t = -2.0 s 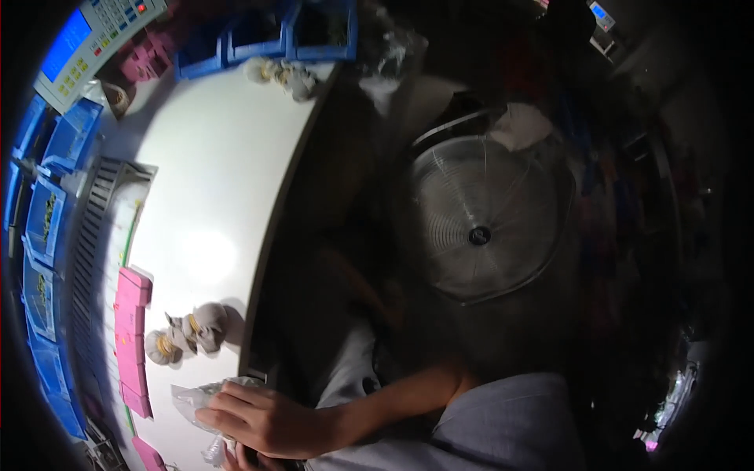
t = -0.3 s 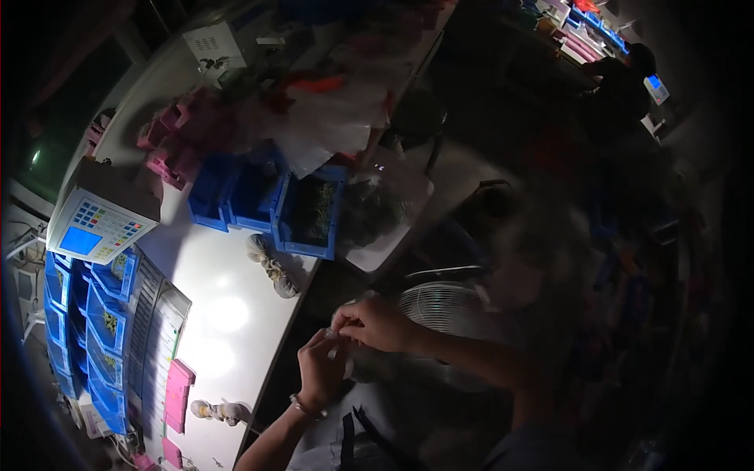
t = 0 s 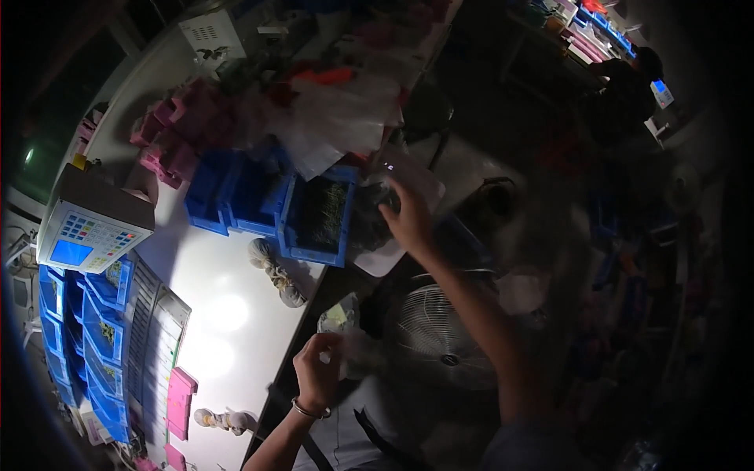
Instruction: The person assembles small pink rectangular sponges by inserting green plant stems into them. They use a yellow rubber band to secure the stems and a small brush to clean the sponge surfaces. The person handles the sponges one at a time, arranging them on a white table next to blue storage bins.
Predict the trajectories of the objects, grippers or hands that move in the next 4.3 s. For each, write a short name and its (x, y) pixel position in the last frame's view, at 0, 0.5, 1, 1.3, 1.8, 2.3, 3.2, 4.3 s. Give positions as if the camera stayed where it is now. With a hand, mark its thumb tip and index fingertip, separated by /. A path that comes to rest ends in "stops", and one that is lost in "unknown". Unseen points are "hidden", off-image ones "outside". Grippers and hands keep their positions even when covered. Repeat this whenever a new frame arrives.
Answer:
clear plastic bag of green parts: (344, 325) (367, 280) (359, 310) (342, 319) (345, 333) (336, 349) (392, 431) outside
clear plastic bag of dark green parts: (368, 217) (368, 217) (368, 217) (379, 224) (387, 248) (417, 268) hidden outside
left hand: (337, 352)/(336, 334) (363, 342)/(359, 290) (354, 338)/(358, 316) (338, 353)/(342, 327) (339, 364)/(344, 340) (328, 382)/(332, 358) (360, 447)/(378, 439) outside
right hand: (382, 203)/(390, 179) (385, 282)/(375, 258) (406, 196)/(406, 178) (410, 205)/(409, 200) (387, 234)/(373, 216) (424, 263)/(425, 247) outside outside

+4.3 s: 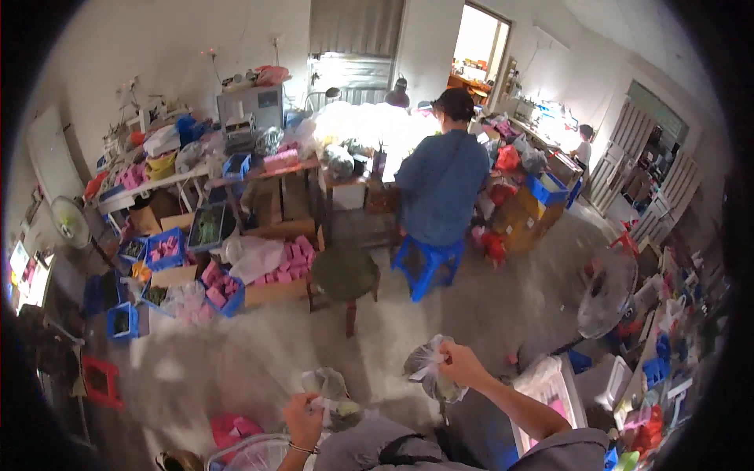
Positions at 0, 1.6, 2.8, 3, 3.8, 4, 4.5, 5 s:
clear plastic bag of green parts: (331, 397) (369, 163) hidden hidden hidden hidden hidden hidden
clear plastic bag of dark green parts: (434, 369) (381, 177) hidden hidden hidden hidden hidden hidden
left hand: (319, 406)/(315, 397) (371, 159)/(370, 160) (477, 375)/(475, 378) (483, 435)/(479, 438) outside outside unknown
right hand: (438, 364)/(440, 354) (375, 182)/(379, 182) (358, 459)/(358, 460) outside outside outside unknown

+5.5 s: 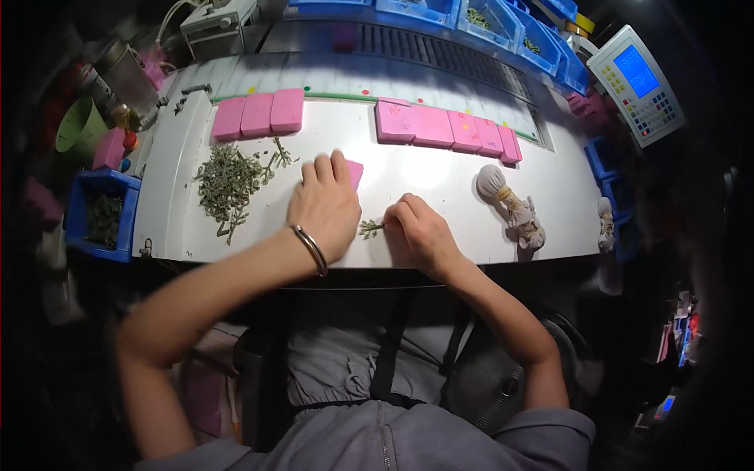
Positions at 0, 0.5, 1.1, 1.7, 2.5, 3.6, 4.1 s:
pink rectangular block: (349, 177) (379, 207) stops
small green branched stem: (371, 227) (383, 208) stops
yellow tape roll: hidden hidden hidden hidden hidden (305, 310) (320, 253)
white desk drawer: (353, 280) (353, 280) (353, 280) (343, 298) (338, 304) (361, 316) (361, 316)
left hand: (347, 197)/(332, 154) (369, 245)/(357, 186) (359, 252)/(353, 195) (324, 315)/(323, 298) (268, 297)/(262, 290) (294, 312)/(294, 288) (303, 242)/(328, 231)
right hand: (394, 226)/(393, 219) (402, 196)/(403, 189) (391, 210)/(384, 200) (413, 321)/(395, 305) (318, 309)/(316, 282) (330, 325)/(330, 307) (356, 258)/(342, 225)

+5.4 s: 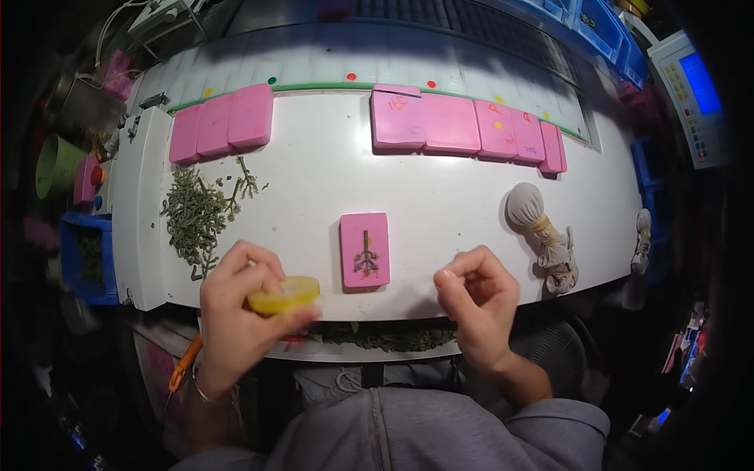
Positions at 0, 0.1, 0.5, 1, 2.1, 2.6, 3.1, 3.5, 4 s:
pink rectangular block: (364, 250) (364, 250) (364, 250) (376, 259) (441, 278) (437, 304) (431, 293) (410, 300) (404, 257)
small green branched stem: (365, 256) (365, 256) (365, 256) (372, 264) (451, 292) (450, 317) (436, 307) (411, 319) hidden
yellow tape roll: (284, 296) (281, 279) (297, 263) (338, 239) (381, 311) (374, 279) (452, 243) (456, 268) (401, 271)
left hand: (321, 313)/(268, 304) (313, 280)/(271, 285) (309, 266)/(281, 223) (369, 290)/(376, 215) (372, 303)/(379, 277) (383, 304)/(392, 290) (408, 307)/(409, 268) (389, 306)/(398, 273) (386, 269)/(384, 237)
right hand: (437, 277)/(446, 278) (430, 260)/(438, 265) (422, 246)/(431, 254) (422, 252)/(426, 258) (464, 263)/(445, 249) (465, 282)/(436, 269) (459, 286)/(444, 254) (449, 288)/(440, 261) (424, 275)/(413, 253)

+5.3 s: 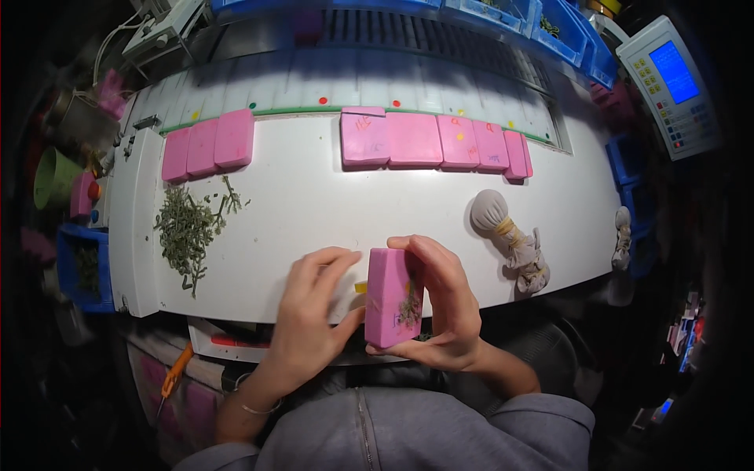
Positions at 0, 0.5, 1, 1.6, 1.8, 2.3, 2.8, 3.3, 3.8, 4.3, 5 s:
pink rectangular block: (394, 297) (395, 303) (359, 286) (371, 275) (373, 284) (384, 277) (386, 294) (378, 304) (375, 300) (362, 298) (373, 268)
small green branched stem: (410, 306) (404, 314) (366, 301) (380, 290) (383, 287) (391, 281) (396, 300) (388, 312) (380, 312) (362, 310) hidden
yellow tape roll: (362, 287) (385, 286) (409, 283) (361, 284) (358, 278) (323, 294) (332, 309) (336, 319) (327, 299) (402, 306) (353, 291)
left hand: (352, 296)/(359, 264) (376, 313)/(375, 269) (335, 293)/(345, 255) (366, 295)/(362, 253) (353, 289)/(350, 266) (323, 303)/(314, 294) (333, 315)/(326, 296) (329, 325)/(324, 308) (321, 326)/(322, 294) (332, 304)/(342, 276) (349, 297)/(352, 271)
right hand: (374, 345)/(410, 239) (379, 359)/(420, 256) (411, 295)/(406, 273) (382, 304)/(373, 272) (371, 319)/(372, 243) (377, 310)/(381, 235) (372, 338)/(385, 250) (365, 352)/(376, 256) (365, 337)/(376, 255) (378, 327)/(382, 264) (370, 308)/(364, 280)

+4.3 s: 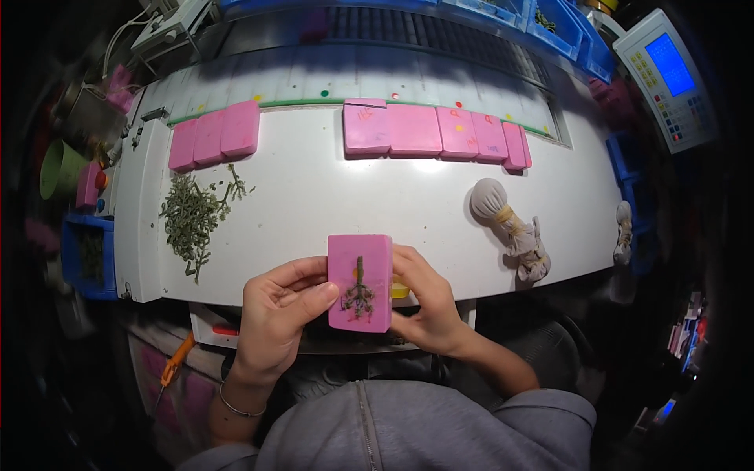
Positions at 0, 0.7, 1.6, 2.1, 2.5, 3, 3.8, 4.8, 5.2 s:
pink rectangular block: (359, 283) (371, 255) (336, 267) stops
small green branched stem: (358, 291) hidden (339, 266) stops
yellow tape roll: (399, 291) (351, 277) (308, 280) (318, 271) (311, 278) (298, 287) (308, 320) (314, 321) (221, 325)
small thin blade: hidden hidden hidden hidden (349, 298) (339, 289) (334, 290) (326, 304) (284, 337)
left hand: (329, 287)/(340, 261) (347, 284)/(350, 257) (291, 286)/(295, 266) (315, 279)/(316, 260) (329, 284)/(326, 262) (318, 290)/(310, 276) (320, 312)/(314, 303) (328, 311)/(319, 306) (232, 308)/(233, 301)
right hand: (376, 314)/(379, 248) (367, 294)/(361, 264) (359, 329)/(346, 296) (279, 340)/(263, 328) (358, 304)/(361, 298) (352, 292)/(359, 289) (341, 288)/(346, 284) (338, 301)/(334, 298) (297, 344)/(297, 335)

